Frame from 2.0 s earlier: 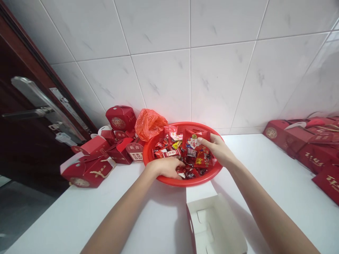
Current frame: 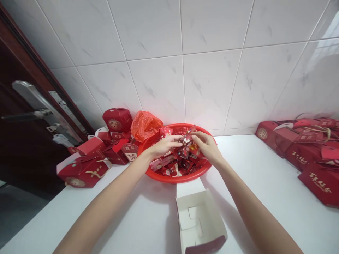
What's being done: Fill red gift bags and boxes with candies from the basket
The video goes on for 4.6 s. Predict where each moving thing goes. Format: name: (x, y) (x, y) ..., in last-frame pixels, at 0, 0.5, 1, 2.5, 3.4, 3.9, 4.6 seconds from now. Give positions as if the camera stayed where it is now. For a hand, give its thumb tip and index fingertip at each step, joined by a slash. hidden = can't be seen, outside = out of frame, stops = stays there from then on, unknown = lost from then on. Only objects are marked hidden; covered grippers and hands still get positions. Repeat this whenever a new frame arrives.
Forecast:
left hand: (186, 146)/(191, 141) (185, 148)/(185, 150) (187, 169)/(184, 169) (185, 135)/(181, 140) (179, 158)/(175, 151) (181, 138)/(174, 142) (181, 134)/(178, 140)
right hand: (192, 136)/(189, 135) (190, 140)/(190, 142) (191, 142)/(192, 136) (185, 147)/(184, 144) (197, 145)/(194, 143) (191, 146)/(190, 141) (185, 144)/(179, 143)

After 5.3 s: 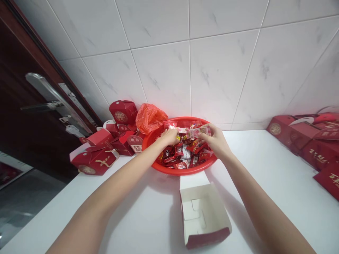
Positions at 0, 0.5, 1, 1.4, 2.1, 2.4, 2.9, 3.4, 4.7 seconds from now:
long pink and white snack packet: (200, 131) (199, 132) (211, 128) (207, 128) stops
yellow wrapped candy: (177, 138) (182, 133) (193, 128) (194, 135) (193, 137) (194, 135) (192, 130) (188, 129) hidden
left hand: (177, 143)/(179, 138) (179, 142)/(181, 131) (192, 138)/(192, 125) (197, 141)/(198, 135) (198, 140)/(198, 140) (197, 136)/(198, 136) (196, 133)/(190, 132) (191, 131)/(190, 130) (190, 151)/(191, 144)
right hand: (199, 134)/(201, 131) (198, 131)/(198, 130) (205, 125)/(207, 124) (196, 130)/(200, 126) (197, 129)/(200, 128) (199, 127)/(200, 126) (199, 131)/(201, 128) (198, 131)/(200, 128) (201, 128)/(203, 128)

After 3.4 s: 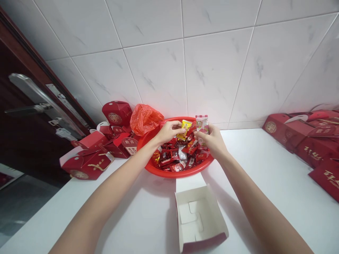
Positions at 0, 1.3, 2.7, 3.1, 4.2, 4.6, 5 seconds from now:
long pink and white snack packet: (202, 128) (203, 128) (206, 127) (210, 125) (204, 126) stops
long pink and white snack packet: hidden hidden hidden hidden hidden (169, 129) (176, 120)
left hand: (187, 131)/(186, 130) (187, 152)/(187, 144) (185, 150)/(195, 143) (191, 150)/(198, 146) (165, 122)/(168, 123) (168, 134)/(165, 133) (171, 118)/(167, 122)
right hand: (194, 132)/(196, 129) (197, 129)/(199, 129) (200, 126)/(202, 127) (206, 123)/(206, 125) (202, 122)/(200, 125) stops

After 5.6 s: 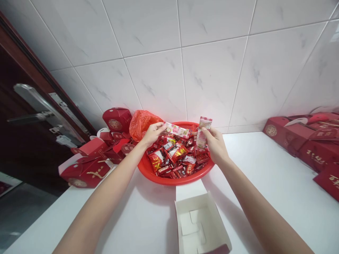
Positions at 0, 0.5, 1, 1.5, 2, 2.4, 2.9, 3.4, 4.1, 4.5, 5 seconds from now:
long pink and white snack packet: (203, 132) (204, 132) (203, 132) (203, 133) (203, 133) (203, 133) (202, 133) (202, 134) (203, 133) (197, 136) (193, 140)
long pink and white snack packet: (177, 131) (190, 162) stops
dark red packet with white label: hidden hidden hidden hidden hidden hidden hidden hidden (172, 141) (171, 137) (170, 134)
left hand: (170, 126)/(169, 128) (160, 135)/(163, 133) (166, 144)/(162, 145) (172, 146)/(173, 143) (177, 143)/(181, 139) (174, 143)/(177, 138) (165, 140)/(166, 142) (170, 151)/(165, 152) (175, 147)/(176, 145) (176, 133)/(176, 130) (172, 128)/(173, 125)
right hand: (201, 126)/(198, 130) (201, 126)/(198, 130) (201, 127)/(198, 131) (200, 127)/(198, 131) (200, 126)/(197, 130) (200, 126)/(197, 130) (200, 127)/(197, 130) (199, 127)/(197, 129) (200, 126)/(198, 130) (195, 127)/(193, 130) (189, 137)/(187, 136)

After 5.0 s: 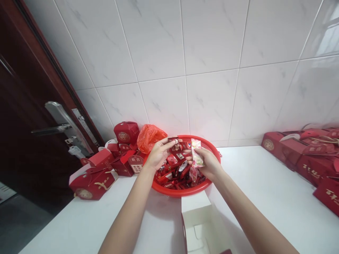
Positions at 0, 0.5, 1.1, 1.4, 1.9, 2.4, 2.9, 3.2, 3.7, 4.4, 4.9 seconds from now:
dark red packet with white label: (176, 147) (187, 150) (191, 152) stops
red and gold snack packet: hidden hidden hidden (166, 173) (167, 156) (170, 161) hidden hidden hidden hidden hidden
small red and white candy packet: hidden hidden hidden hidden hidden hidden hidden hidden hidden (170, 154) (179, 151)
left hand: (178, 141)/(179, 138) (191, 159)/(197, 157) (171, 156)/(173, 153) (175, 168)/(174, 169) (163, 145)/(167, 147) (166, 159)/(169, 160) (159, 183)/(161, 181) (169, 174)/(169, 174) (172, 181)/(171, 177) (173, 158)/(171, 157) (182, 151)/(179, 148)
right hand: (193, 149)/(192, 149) (192, 144)/(190, 147) (190, 156)/(193, 152) (190, 155)/(192, 151) (189, 154)/(193, 151) (189, 154)/(191, 150) (188, 155)/(192, 150) (188, 155)/(191, 150) (189, 155)/(192, 151) (188, 155)/(192, 151) (188, 151)/(190, 151)

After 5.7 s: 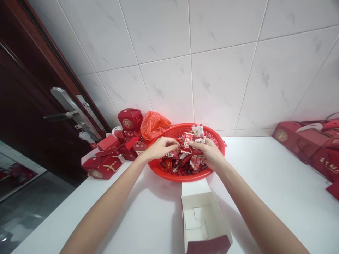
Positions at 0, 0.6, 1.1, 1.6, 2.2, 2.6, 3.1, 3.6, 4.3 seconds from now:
open red gift box with white interior: (205, 221) (205, 221) (205, 221) (204, 227) outside outside outside (217, 253) (219, 244)
long pink and white snack packet: (198, 132) (198, 132) (205, 131) (209, 160) (201, 215) (207, 207) (207, 248) hidden hidden
dark red packet with white label: (199, 143) (199, 142) (203, 142) (218, 185) (213, 237) outside hidden hidden hidden
small red and white candy packet: (187, 143) (187, 142) (192, 141) (190, 211) outside outside outside hidden hidden
small red wrapped candy: hidden (172, 158) (188, 165) hidden hidden hidden hidden hidden hidden
left hand: (179, 147)/(181, 149) (170, 166)/(172, 166) (189, 167)/(189, 169) (194, 236)/(195, 206) outside/(190, 221) outside/(190, 221) outside/(191, 219) outside/(191, 214) outside/(195, 208)
right hand: (187, 142)/(188, 139) (187, 142)/(188, 140) (193, 139)/(196, 141) (197, 189)/(200, 181) (201, 236)/(196, 235) (207, 217)/(213, 230) (197, 225)/(203, 250) (211, 224)/(209, 227) (217, 243)/outside

